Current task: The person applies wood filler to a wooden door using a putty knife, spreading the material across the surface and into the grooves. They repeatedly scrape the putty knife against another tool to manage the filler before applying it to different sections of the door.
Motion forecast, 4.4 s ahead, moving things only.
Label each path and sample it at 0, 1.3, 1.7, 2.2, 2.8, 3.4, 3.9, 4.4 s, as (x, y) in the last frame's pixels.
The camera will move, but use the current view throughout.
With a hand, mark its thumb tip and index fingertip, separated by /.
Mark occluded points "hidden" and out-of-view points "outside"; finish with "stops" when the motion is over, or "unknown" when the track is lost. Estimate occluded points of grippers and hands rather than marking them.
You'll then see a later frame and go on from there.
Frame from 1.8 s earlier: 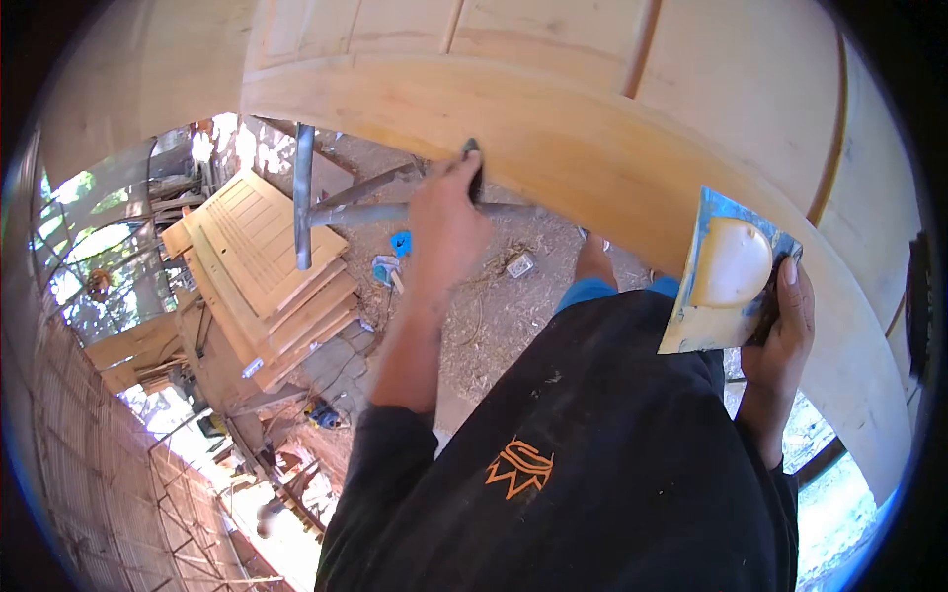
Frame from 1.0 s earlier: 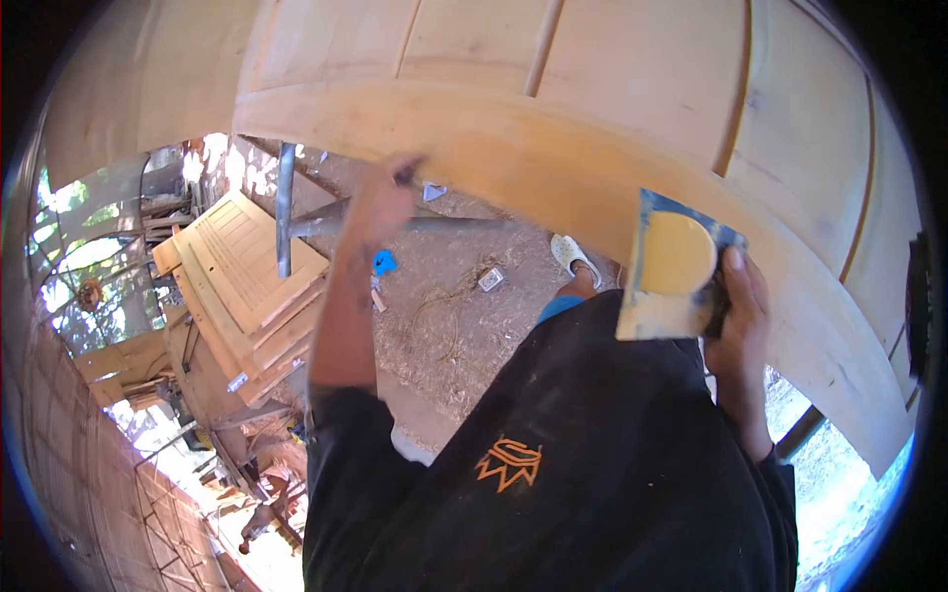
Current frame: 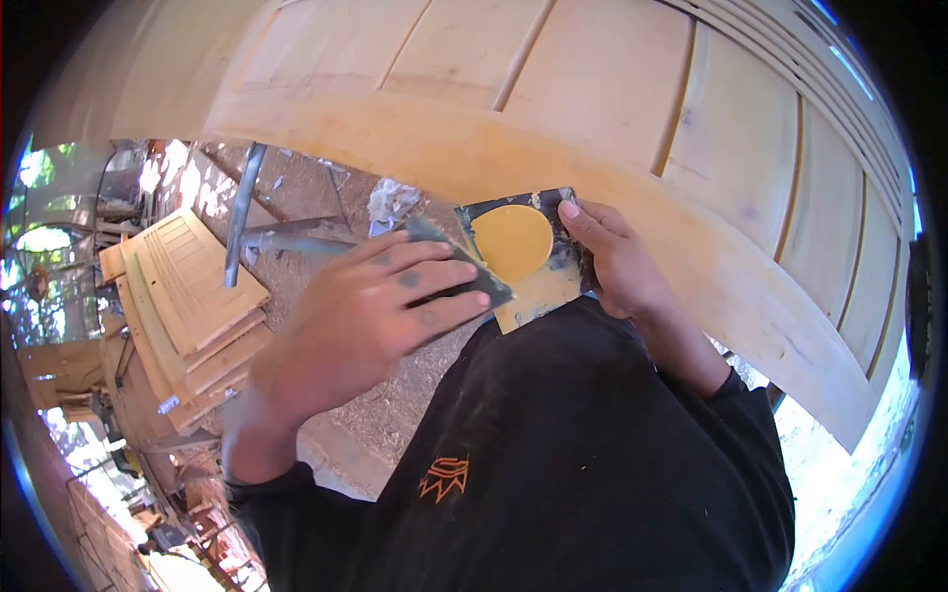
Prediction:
dark metal putty scraper: (456, 269) (182, 122) (197, 105) (211, 103) (207, 97) (202, 98) (193, 125) (190, 141)
blue scraper with yellow filler blob: (526, 255) (294, 90) (294, 90) (280, 88) (283, 90) stops
left hand: (417, 312)/(473, 296) (179, 131)/(185, 116) (199, 107)/(201, 100) (206, 114)/(210, 100) (204, 102)/(211, 95) (198, 103)/(205, 96) (190, 130)/(198, 120) (185, 150)/(193, 135)
right hand: (567, 200)/(528, 217) (297, 64)/(301, 70) (294, 65)/(302, 71) (278, 63)/(288, 69) (282, 67)/(291, 72) stops

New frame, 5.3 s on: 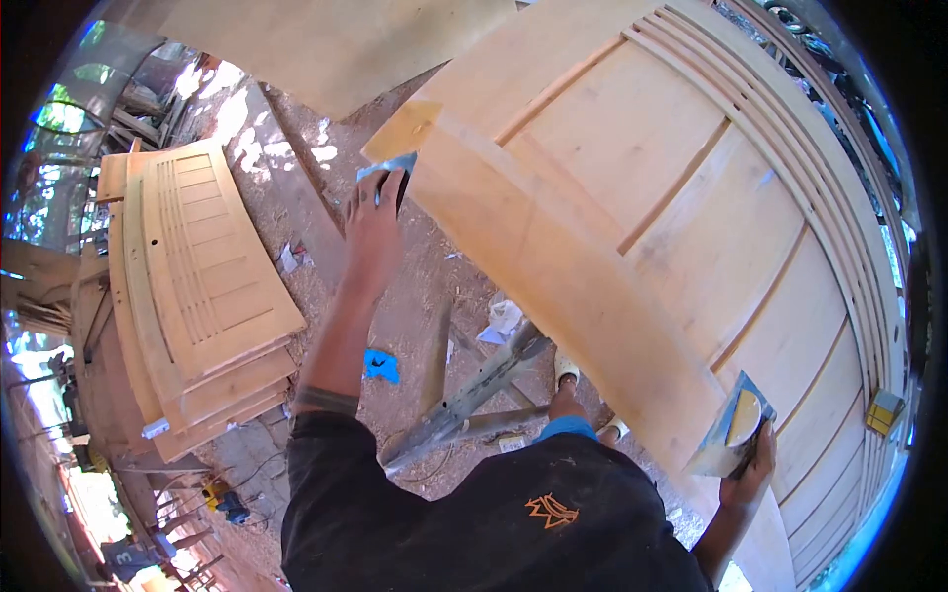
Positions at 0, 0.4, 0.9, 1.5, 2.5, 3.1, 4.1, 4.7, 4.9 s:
dark metal putty scraper: (391, 176) (365, 174) (379, 172) (398, 170) (419, 83) (434, 183) (404, 124) (555, 259) (636, 339)
blue scraper with yellow filler blob: (735, 428) (734, 442) (731, 436) (743, 450) (749, 460) (756, 451) (743, 456) (753, 498) (763, 527)
left hand: (384, 216)/(397, 169) (372, 197)/(361, 160) (358, 236)/(357, 202) (378, 179)/(421, 162) (407, 87)/(423, 85) (417, 185)/(450, 177) (406, 138)/(415, 122) (554, 279)/(557, 253) (633, 360)/(637, 328)
right hand: (772, 426)/(755, 409) (771, 443)/(755, 425) (768, 434)/(752, 415) (777, 453)/(763, 433) (779, 467)/(772, 444) (787, 455)/(776, 435) (772, 463)/(768, 442) (782, 495)/(771, 482) (788, 522)/(778, 512)

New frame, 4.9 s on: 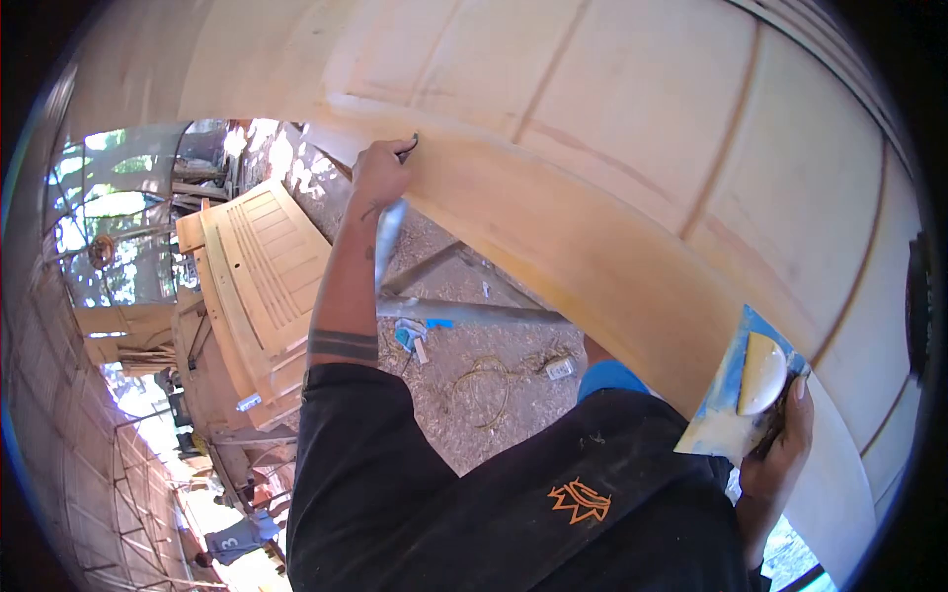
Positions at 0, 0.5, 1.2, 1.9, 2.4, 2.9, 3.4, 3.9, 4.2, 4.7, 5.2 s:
dark metal putty scraper: (407, 149) (628, 278) (302, 115) (348, 140) (348, 136) (509, 231) (562, 291) (641, 554) (654, 533) (663, 494) outside
blue scraper with yellow filler blob: (747, 388) (811, 450) (782, 351) (724, 297) (775, 389) (791, 455) (778, 444) (726, 445) (718, 468) (776, 517) (765, 515)
left hand: (409, 165)/(414, 143) (628, 319)/(625, 274) (298, 125)/(308, 106) (336, 143)/(350, 124) (351, 139)/(368, 120) (510, 247)/(534, 212) (570, 308)/(580, 246) (597, 564)/(607, 585) (634, 527)/(654, 560) (635, 526)/(645, 464) outside
right hand: (807, 380)/(777, 356) (853, 449)/(835, 432) (786, 353)/(816, 325) (747, 291)/(755, 268) (805, 393)/(815, 363) (837, 450)/(820, 428) (824, 445)/(804, 419) (793, 443)/(765, 418) (782, 469)/(745, 450) (823, 522)/(810, 497) (822, 498)/(800, 487)

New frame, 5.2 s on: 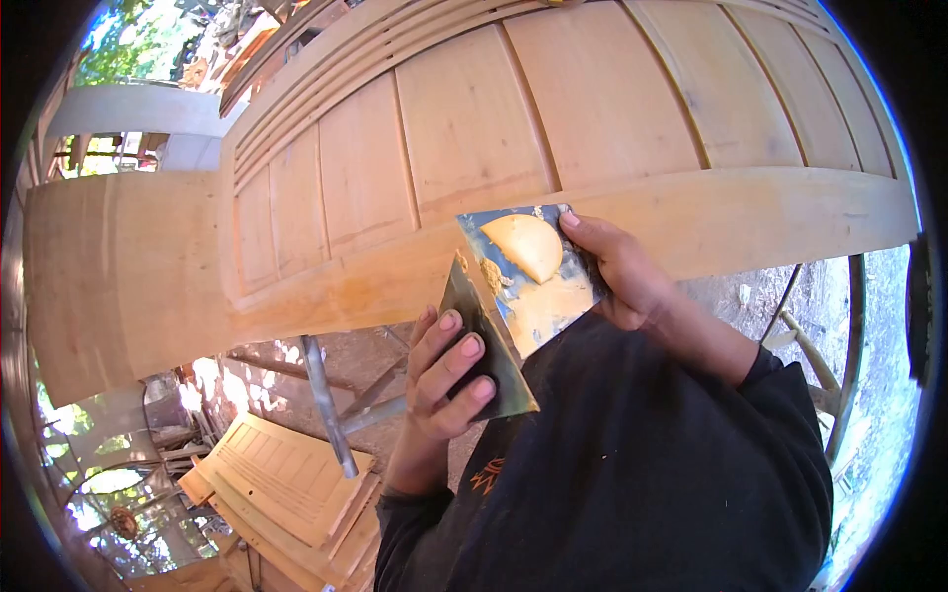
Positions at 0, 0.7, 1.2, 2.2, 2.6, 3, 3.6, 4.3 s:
dark metal putty scraper: (486, 340) (403, 308) (460, 352) (443, 346) (443, 359) (451, 358) (358, 407) (401, 497)
blue scraper with yellow filler blob: (530, 271) (544, 268) (555, 252) (525, 258) (519, 270) (510, 276) (470, 287) (471, 304)
left hand: (503, 374)/(486, 381) (417, 333)/(390, 303) (449, 347)/(434, 319) (430, 342)/(411, 317) (431, 354)/(414, 329) (438, 353)/(421, 328) (358, 415)/(342, 401) (391, 502)/(378, 500)
right hand: (565, 211)/(529, 232) (587, 206)/(549, 226) (605, 212)/(564, 220) (570, 221)/(540, 239) (563, 233)/(533, 248) (551, 242)/(524, 254) (495, 248)/(480, 262) (483, 256)/(469, 266)

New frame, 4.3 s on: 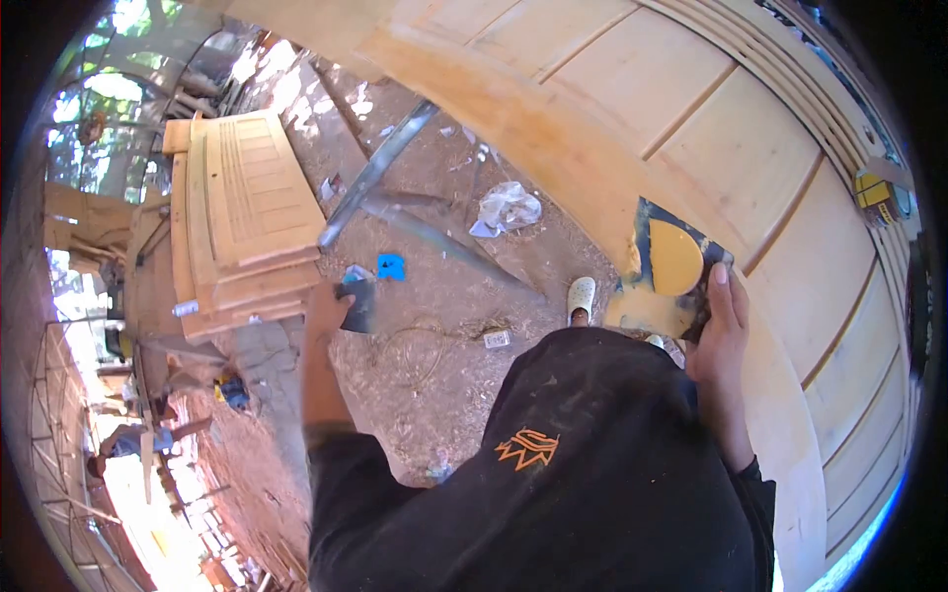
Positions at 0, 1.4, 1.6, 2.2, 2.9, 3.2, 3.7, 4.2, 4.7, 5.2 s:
dark metal putty scraper: (355, 306) (591, 299) (713, 320) (750, 348) (493, 101) (400, 56) (434, 52) (430, 49) (515, 90) (512, 106)
blue scraper with yellow filler blob: (667, 272) (738, 330) (738, 343) (768, 372) (656, 162) (628, 131) (622, 130) (653, 163) (768, 328) (794, 346)
left hand: (342, 302)/(333, 289) (580, 311)/(595, 267) (663, 342)/(708, 321) (701, 365)/(753, 355) (486, 109)/(522, 98) (393, 63)/(412, 49) (422, 59)/(440, 49) (422, 54)/(437, 45) (510, 99)/(522, 88) (573, 153)/(587, 134)
right hand: (722, 266)/(696, 251) (778, 335)/(759, 313) (778, 346)/(757, 326) (801, 373)/(777, 354) (694, 163)/(687, 167) (664, 122)/(654, 126) (660, 120)/(648, 123) (693, 160)/(679, 157) (800, 348)/(797, 336) (827, 364)/(816, 345)

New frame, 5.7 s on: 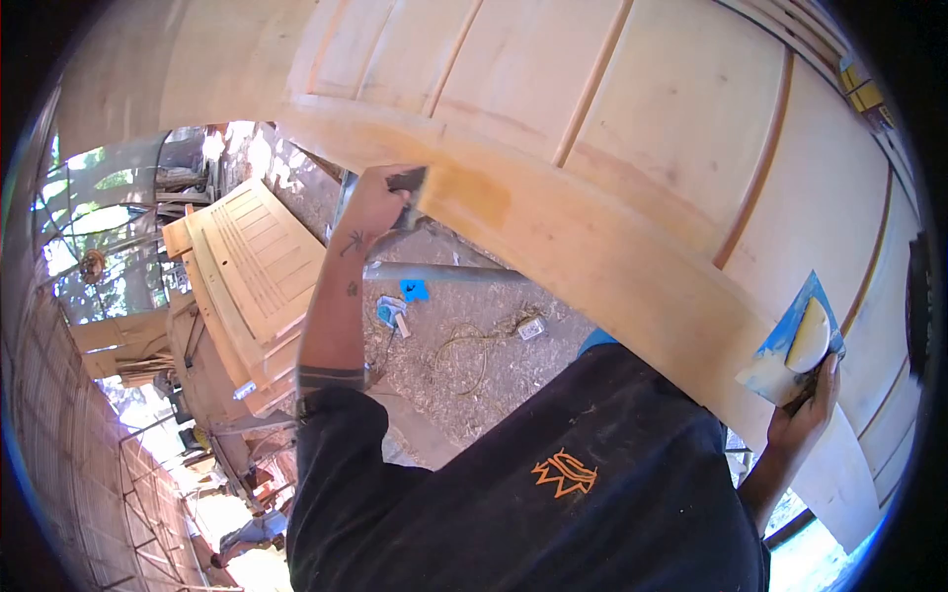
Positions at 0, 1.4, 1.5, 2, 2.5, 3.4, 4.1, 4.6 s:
dark metal putty scraper: (407, 189) (660, 327) (689, 371) (509, 253) (764, 429) (602, 295) (662, 351) (771, 446)
blue scraper with yellow filler blob: (794, 343) (838, 385) (841, 388) (858, 401) (871, 393) (879, 469) (873, 434) (860, 431)
left hand: (395, 192)/(413, 165) (658, 350)/(660, 309) (695, 396)/(702, 359) (516, 264)/(528, 235) (752, 456)/(773, 420) (605, 318)/(609, 281) (662, 368)/(667, 329) (764, 448)/(781, 420)
right hand: (834, 364)/(823, 335) (870, 400)/(859, 377) (872, 403)/(863, 379) (882, 418)/(876, 397) (888, 415)/(887, 395) unknown

